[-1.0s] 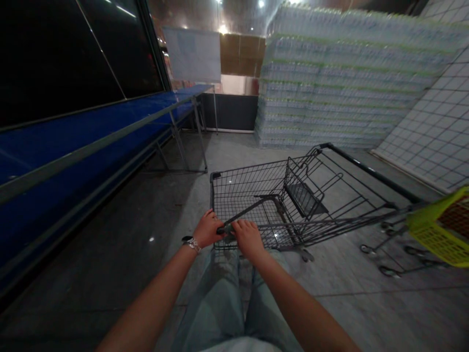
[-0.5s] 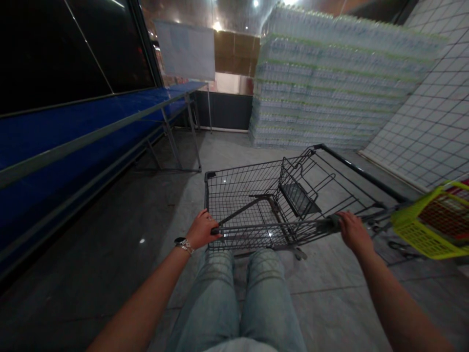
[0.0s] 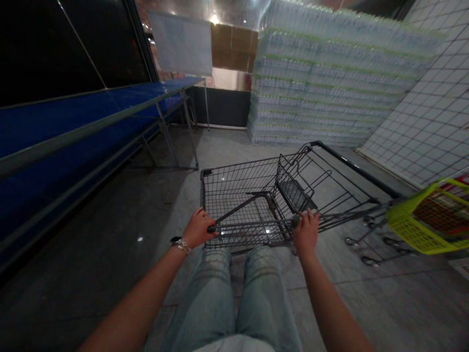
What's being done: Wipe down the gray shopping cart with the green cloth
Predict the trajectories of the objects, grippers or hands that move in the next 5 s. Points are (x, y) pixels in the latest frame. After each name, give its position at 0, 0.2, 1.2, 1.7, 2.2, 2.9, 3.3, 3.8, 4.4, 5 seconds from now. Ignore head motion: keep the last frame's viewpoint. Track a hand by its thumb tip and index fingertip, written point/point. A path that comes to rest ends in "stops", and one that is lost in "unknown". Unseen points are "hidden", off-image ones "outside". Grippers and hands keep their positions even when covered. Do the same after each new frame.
green cloth: (298, 220) (263, 226) (235, 231) (322, 223) (317, 222) (310, 221) (217, 228) (219, 231) (222, 286) (227, 263)
left hand: (217, 234)/(214, 230) (217, 234)/(214, 230) (217, 235)/(213, 230) (217, 234)/(216, 228) (213, 232)/(221, 216) (217, 233)/(219, 225) (214, 233)/(220, 225) (215, 234)/(221, 222) (218, 234)/(217, 230) (218, 234)/(218, 228)
right hand: (300, 220)/(298, 213) (270, 225)/(266, 217) (247, 229)/(242, 222) (333, 225)/(329, 214) (215, 240)/(215, 223) (311, 224)/(309, 219) (221, 234)/(222, 225) (228, 232)/(221, 222) (231, 286)/(223, 284) (238, 254)/(234, 239)

